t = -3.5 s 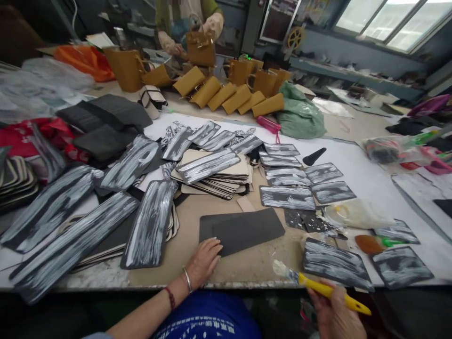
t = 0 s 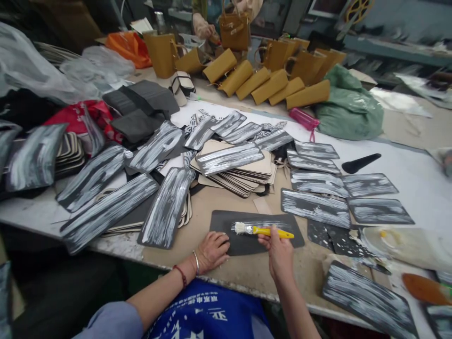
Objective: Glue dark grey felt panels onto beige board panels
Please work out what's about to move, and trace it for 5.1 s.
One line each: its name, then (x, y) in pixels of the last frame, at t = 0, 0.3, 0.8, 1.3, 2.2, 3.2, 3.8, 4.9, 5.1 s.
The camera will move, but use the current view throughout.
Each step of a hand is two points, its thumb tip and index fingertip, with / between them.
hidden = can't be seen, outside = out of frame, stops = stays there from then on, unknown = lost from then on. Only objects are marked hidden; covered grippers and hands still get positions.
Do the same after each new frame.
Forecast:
yellow-handled glue brush: (263, 231) (257, 227) (322, 230) (311, 239) (330, 251) (269, 256) (249, 234) (259, 249) (291, 250)
left hand: (228, 255)/(230, 246) (228, 254)/(230, 247) (230, 251)/(232, 247) (229, 253)/(231, 247) (225, 252)/(231, 246) (218, 248)/(228, 245) (227, 253)/(227, 248) stops
right hand: (270, 226)/(268, 228) (265, 222)/(263, 225) (329, 225)/(322, 230) (316, 236)/(308, 235) (333, 248)/(327, 249) (274, 253)/(268, 252) (254, 232)/(251, 232) (267, 247)/(263, 246) (296, 248)/(290, 248)

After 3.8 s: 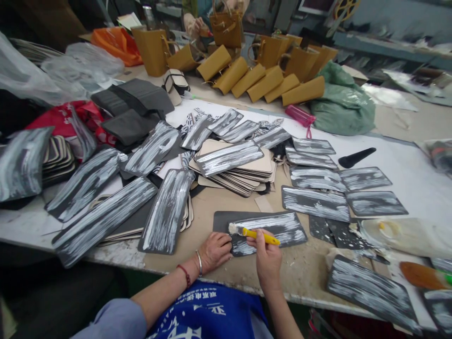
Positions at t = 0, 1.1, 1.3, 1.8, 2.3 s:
yellow-handled glue brush: (254, 234) (265, 249) (297, 247) (327, 231) (346, 252)
right hand: (259, 232)/(256, 232) (273, 246)/(268, 245) (301, 245)/(294, 246) (333, 227)/(322, 228) (351, 250)/(340, 250)

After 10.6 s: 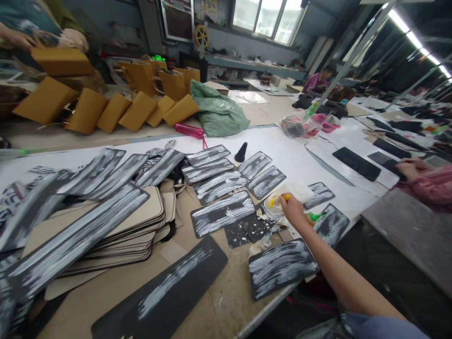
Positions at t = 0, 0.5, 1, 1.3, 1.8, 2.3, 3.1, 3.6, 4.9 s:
yellow-handled glue brush: (281, 199) (260, 221) (225, 259) (135, 325) (218, 244) (200, 308) outside (190, 295) (203, 292)
dark grey felt panel: hidden (173, 293) (164, 300) (156, 305) (159, 306) (159, 309) (158, 308) (162, 303) (172, 292)

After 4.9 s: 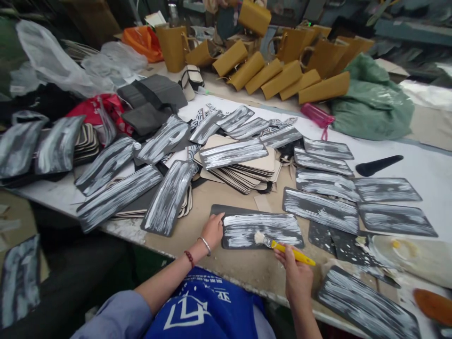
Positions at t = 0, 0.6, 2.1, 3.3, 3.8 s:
left hand: (219, 222)/(225, 215) (218, 218)/(225, 217) (217, 229)/(224, 226) (226, 233)/(225, 239) (224, 234)/(225, 237)

